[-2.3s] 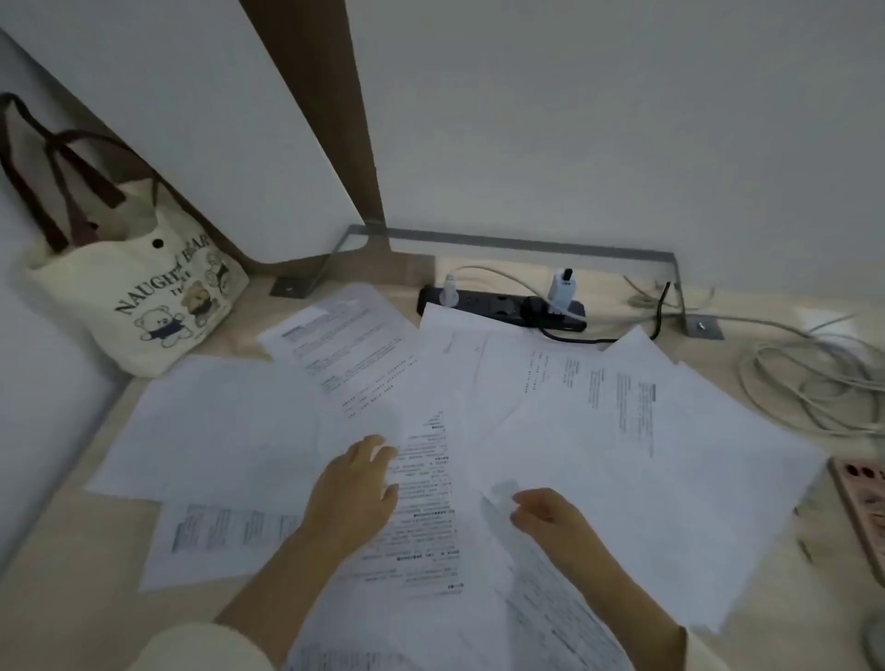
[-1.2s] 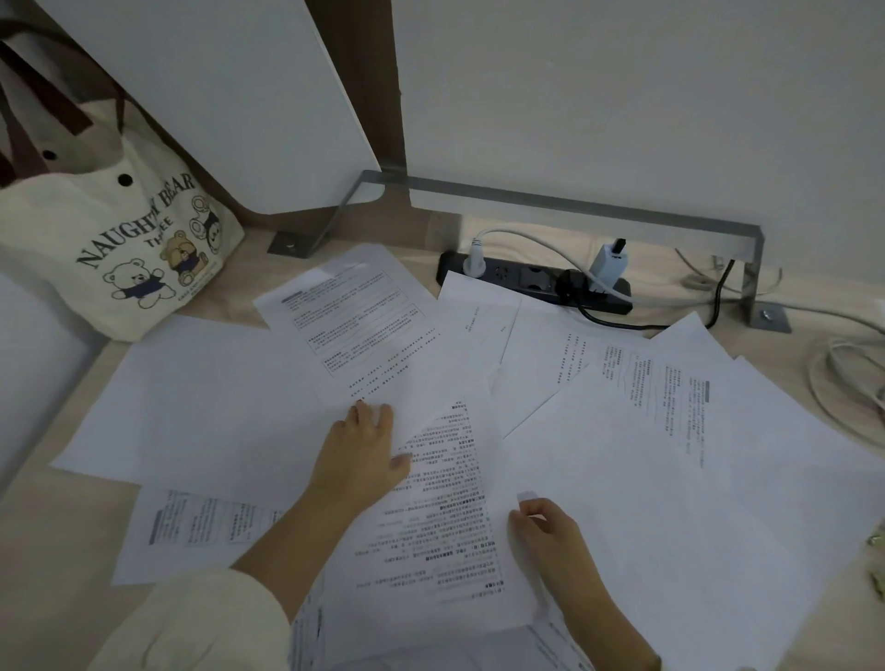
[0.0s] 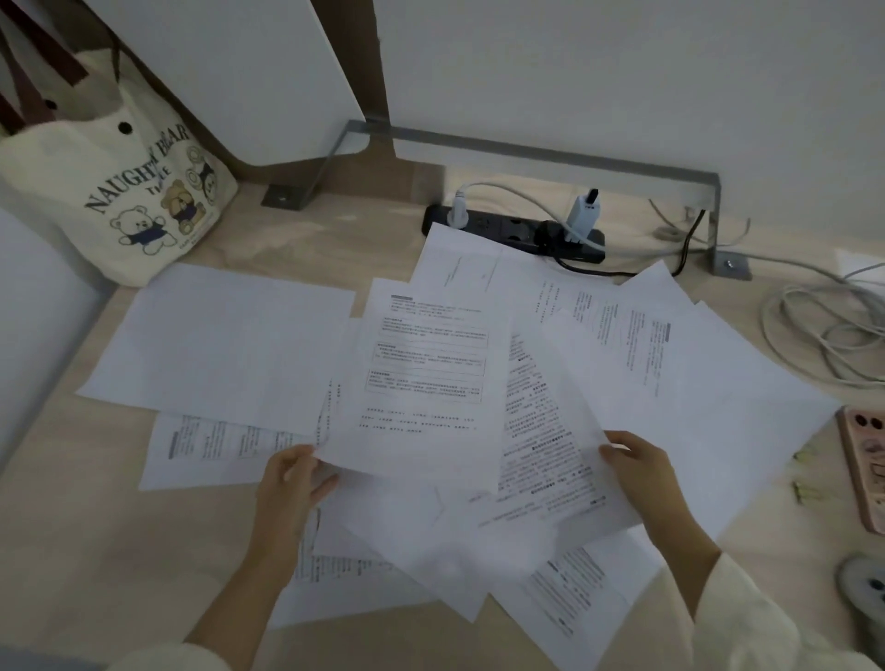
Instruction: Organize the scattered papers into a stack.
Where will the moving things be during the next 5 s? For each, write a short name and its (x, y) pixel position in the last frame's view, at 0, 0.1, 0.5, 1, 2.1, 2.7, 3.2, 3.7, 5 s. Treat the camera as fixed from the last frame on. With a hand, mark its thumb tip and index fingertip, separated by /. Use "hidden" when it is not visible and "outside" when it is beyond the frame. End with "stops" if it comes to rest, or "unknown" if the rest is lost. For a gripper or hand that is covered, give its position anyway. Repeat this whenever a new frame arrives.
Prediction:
printed sheet with text boxes: (422, 380) (424, 377) (428, 385) (413, 419) (364, 368) hidden hidden hidden hidden
densely printed sheet: (539, 450) (543, 436) (620, 377) (530, 436) (444, 428) (441, 421) (376, 427) (387, 451) (400, 401)
densely printed sheet: (622, 408) (622, 408) (622, 408) (622, 408) (622, 408) (622, 408) (581, 424) (667, 436) (476, 458)
left hand: (314, 451)/(324, 447) (324, 440)/(344, 441) (344, 443)/(342, 409) (340, 481)/(348, 448) (385, 423)/(380, 418) (386, 422)/(384, 400) (323, 445)/(317, 417) (329, 477)/(329, 449) (417, 444)/(402, 446)
right hand: (606, 450)/(591, 438) (614, 446)/(596, 434) (713, 439)/(699, 413) (603, 438)/(580, 428) (396, 364)/(381, 340) (544, 406)/(547, 384) (552, 556)/(543, 479) (629, 414)/(604, 394) (450, 463)/(426, 441)

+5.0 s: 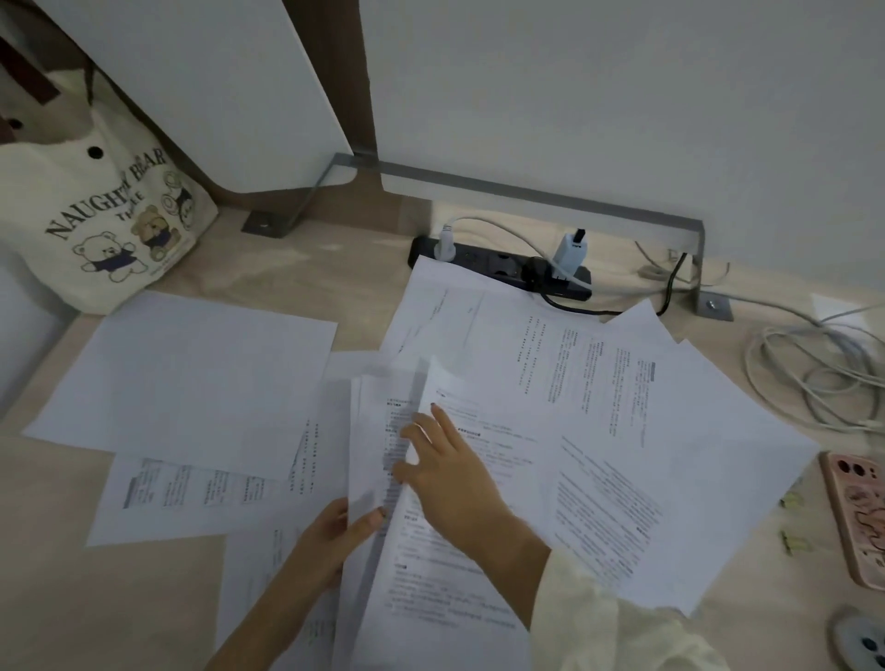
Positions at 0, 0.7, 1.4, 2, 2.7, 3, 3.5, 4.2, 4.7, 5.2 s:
densely printed sheet: (463, 533) (439, 531) (436, 546) (451, 530) hidden hidden hidden hidden hidden hidden
densely printed sheet: (602, 519) (587, 555) (603, 548) (609, 396) (485, 514) (454, 546) (349, 579) (358, 599) outside (345, 591)
printed sheet with text boxes: (194, 385) (194, 385) (194, 385) (194, 385) (194, 385) (194, 385) (177, 389) (52, 442) (375, 484) (517, 567)
left hand: (398, 498)/(382, 494) (354, 527)/(366, 502) (356, 530)/(361, 505) (378, 548)/(375, 521) (414, 537)/(398, 502) (365, 550)/(365, 503) (302, 569)/(301, 534) (299, 567)/(295, 587) (308, 586)/(312, 564) (291, 572)/(320, 557)
right hand: (433, 513)/(408, 489) (612, 489)/(638, 452) (676, 456)/(676, 461) (708, 502)/(696, 500) (494, 638)/(487, 670) (513, 517)/(518, 569) (233, 475)/(234, 423) (168, 417)/(167, 430) (484, 499)/(463, 499) (560, 451)/(536, 440)

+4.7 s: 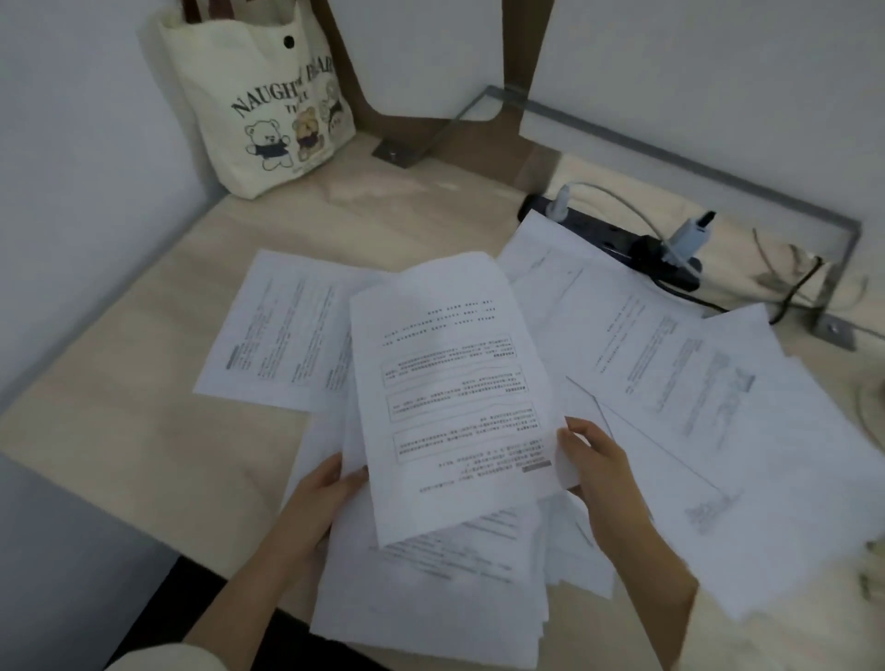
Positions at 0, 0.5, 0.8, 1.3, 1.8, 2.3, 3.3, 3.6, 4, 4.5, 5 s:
densely printed sheet: (442, 567) (411, 474) (398, 406) hidden hidden hidden hidden hidden hidden hidden hidden
printed sheet with text boxes: (456, 394) (568, 512) (478, 508) (431, 473) (353, 455) (355, 444) (288, 415) hidden hidden hidden hidden
printed sheet with text boxes: (290, 332) (290, 332) (290, 332) (290, 332) (321, 297) (350, 232) (392, 374) (344, 408) (233, 399) (219, 389) (226, 385)
densely printed sheet: (318, 443) (318, 443) (318, 443) (318, 443) (318, 443) (318, 443) (318, 443) (318, 443) (318, 443) (330, 437) (389, 375)
left hand: (381, 462)/(385, 448) (366, 448)/(388, 448) (388, 433)/(401, 442) (372, 454)/(381, 434) (285, 433)/(291, 419) (277, 428)/(289, 418) (282, 413)/(300, 403) (283, 410)/(288, 396) (136, 410)/(147, 387) (124, 395)/(120, 378) (128, 398)/(126, 377)
right hand: (559, 435)/(538, 428) (643, 414)/(617, 401) (502, 397)/(466, 384) (426, 353)/(415, 324) (406, 300)/(424, 265) (445, 218)/(448, 220) (490, 415)/(483, 411) (427, 459)/(422, 449) (396, 457)/(441, 420) (299, 530)/(320, 437) (404, 413)/(380, 421)

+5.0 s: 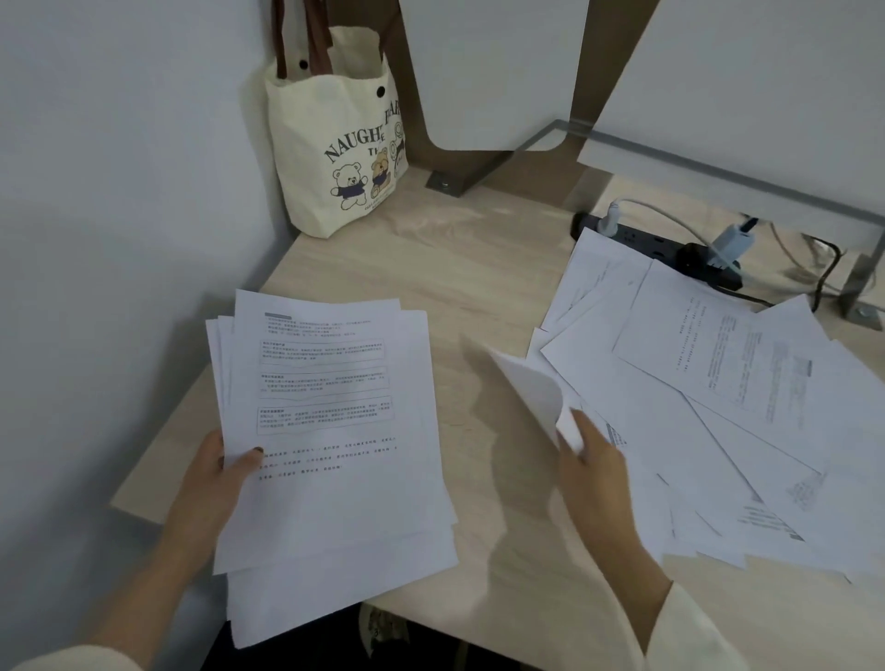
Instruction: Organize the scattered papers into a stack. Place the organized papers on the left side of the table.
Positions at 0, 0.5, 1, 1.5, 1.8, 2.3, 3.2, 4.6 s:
printed sheet with text boxes: (329, 422) (364, 414) (342, 498) hidden hidden hidden hidden hidden
densely printed sheet: (539, 394) (455, 450) (418, 423) hidden hidden hidden hidden hidden
stack of printed papers: hidden hidden hidden (387, 413) (386, 264) (425, 302) (412, 386) (358, 388)
left hand: (262, 446)/(255, 424) (342, 450)/(343, 426) (349, 439)/(340, 412) (343, 396)/(340, 357) (312, 318)/(312, 269) (345, 318)/(338, 265) (338, 353)/(343, 349) (657, 432)/(621, 383)
right hand: (556, 429)/(546, 438) (426, 368)/(411, 382) (474, 395)/(494, 361) (463, 375)/(495, 362) (492, 321)/(486, 291) (518, 317)/(503, 290) (476, 391)/(462, 382) (750, 414)/(730, 387)

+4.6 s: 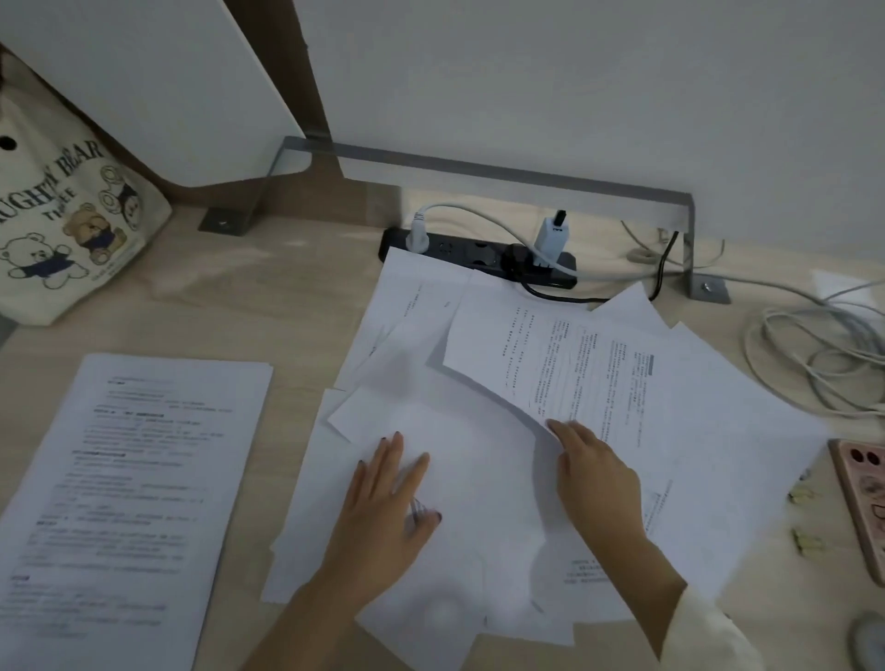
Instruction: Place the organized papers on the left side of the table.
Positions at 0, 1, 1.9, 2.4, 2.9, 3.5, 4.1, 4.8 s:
printed sheet with text boxes: (553, 367) (327, 439) (290, 487) (282, 509) hidden hidden hidden hidden
densely printed sheet: (477, 429) (528, 435) (488, 445) (426, 472) (405, 463) (367, 472) (393, 486) hidden
densely printed sheet: hidden (589, 601) (589, 601) (589, 601) (589, 601) (557, 460) hidden hidden
left hand: (445, 508)/(424, 439) (246, 506)/(192, 461) (206, 535)/(187, 504) (290, 641)/(299, 593) (342, 502)/(340, 475) (300, 522)/(304, 490) (324, 544)/(330, 488) (321, 538)/(334, 533)
right hand: (571, 447)/(553, 414) (581, 491)/(578, 520) (536, 547)/(534, 559) (476, 557)/(470, 604) (498, 510)/(499, 484) (557, 461)/(585, 450) (570, 452)/(566, 443) (405, 575)/(410, 553)

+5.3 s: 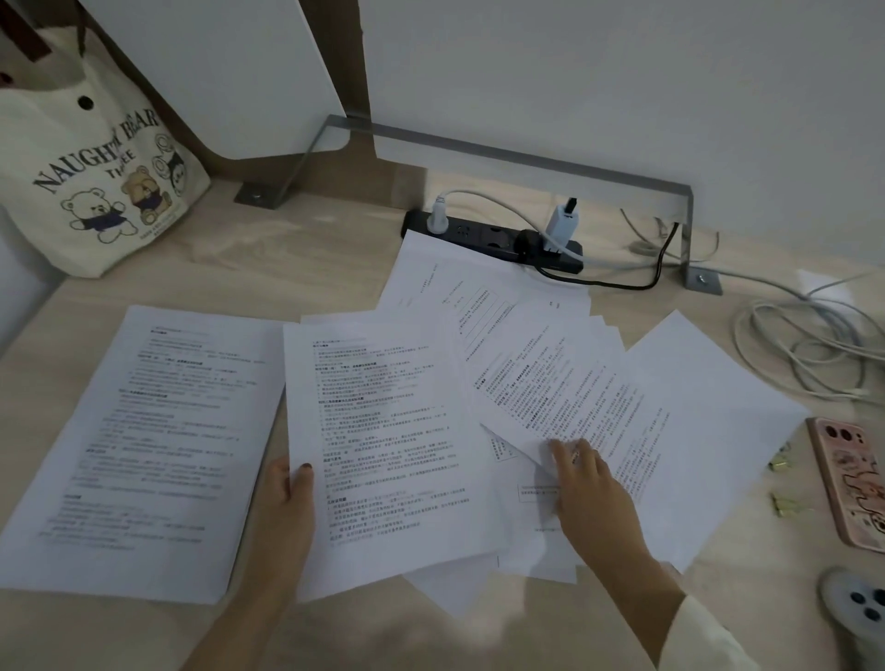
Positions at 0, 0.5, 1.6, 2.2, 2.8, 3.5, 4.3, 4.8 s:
densely printed sheet: (567, 401) (560, 380) (385, 459) (276, 459) (193, 503) hidden hidden hidden
printed sheet with text boxes: (477, 318) (477, 318) (477, 318) (479, 345) (308, 434) (242, 492) (212, 501) (208, 514)
printed sheet with text boxes: hidden hidden hidden (455, 430) (455, 430) (469, 407) (468, 406) (437, 445)
left hand: (309, 459)/(316, 449) (300, 487)/(324, 452) (327, 473)/(317, 438) (228, 490)/(188, 440) (241, 477)/(252, 476) (196, 499)/(166, 429) (157, 518)/(115, 451) (170, 532)/(171, 491)
right hand: (564, 509)/(558, 460) (622, 434)/(606, 440) (539, 479)/(541, 427) (558, 464)/(558, 459) (337, 514)/(318, 476) (507, 494)/(492, 428) (514, 520)/(500, 476) (472, 409)/(462, 415)

